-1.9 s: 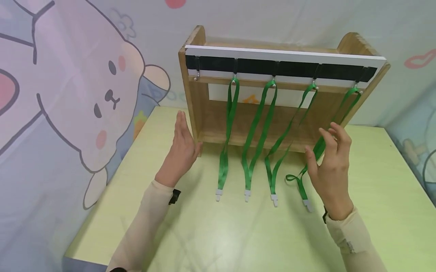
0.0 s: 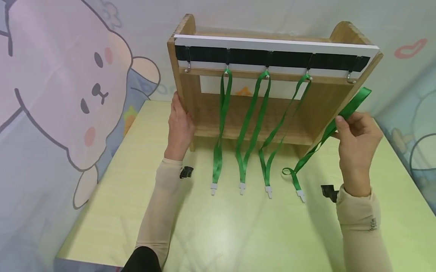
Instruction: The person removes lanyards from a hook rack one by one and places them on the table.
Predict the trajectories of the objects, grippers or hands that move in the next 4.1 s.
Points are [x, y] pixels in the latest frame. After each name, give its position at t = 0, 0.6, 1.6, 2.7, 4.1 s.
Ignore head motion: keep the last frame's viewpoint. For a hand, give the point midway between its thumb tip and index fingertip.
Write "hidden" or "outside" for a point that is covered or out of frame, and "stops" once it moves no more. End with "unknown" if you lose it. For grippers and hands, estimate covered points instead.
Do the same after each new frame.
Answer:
green lanyard: [323, 139] [315, 159] [295, 181] [282, 184] [282, 184]
right hand: [328, 118] [314, 142] [288, 171] [292, 156] [289, 101]

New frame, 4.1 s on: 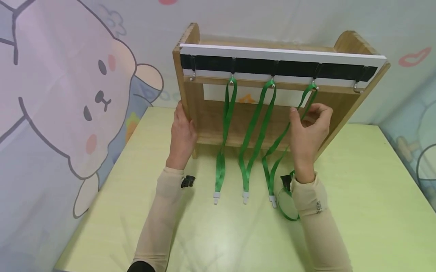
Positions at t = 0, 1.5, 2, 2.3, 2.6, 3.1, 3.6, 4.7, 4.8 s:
green lanyard: [283, 139] [285, 158] [278, 173] [272, 175] [269, 178] [267, 184] [267, 188] stops
right hand: [294, 109] [290, 132] [277, 153] [269, 160] [265, 163] [261, 169] [261, 172] [266, 153] [265, 148]

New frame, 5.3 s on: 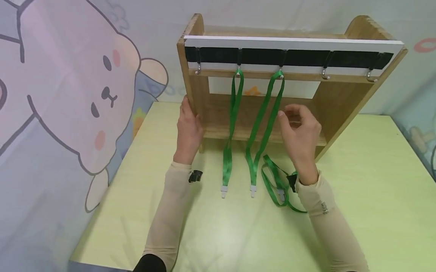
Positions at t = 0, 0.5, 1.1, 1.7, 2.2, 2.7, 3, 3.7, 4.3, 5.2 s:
green lanyard: [263, 131] [263, 131] [261, 129] [264, 136] [262, 143] [255, 150] [252, 157] [245, 164] [246, 167] [242, 171]
right hand: [278, 113] [268, 106] [262, 105] [264, 118] [261, 131] [252, 144] [250, 149] [242, 161] [249, 167] [251, 143]

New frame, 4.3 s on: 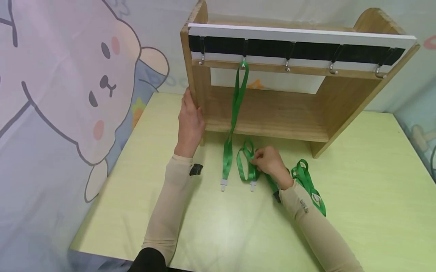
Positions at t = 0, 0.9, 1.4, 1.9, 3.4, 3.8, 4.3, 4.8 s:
green lanyard: [234, 125] [234, 125] [234, 125] [234, 125] [234, 130] [234, 134] [228, 149] [221, 158]
right hand: [250, 161] [253, 138] [245, 109] [234, 97] [229, 102] [230, 112] [223, 130] [216, 148]

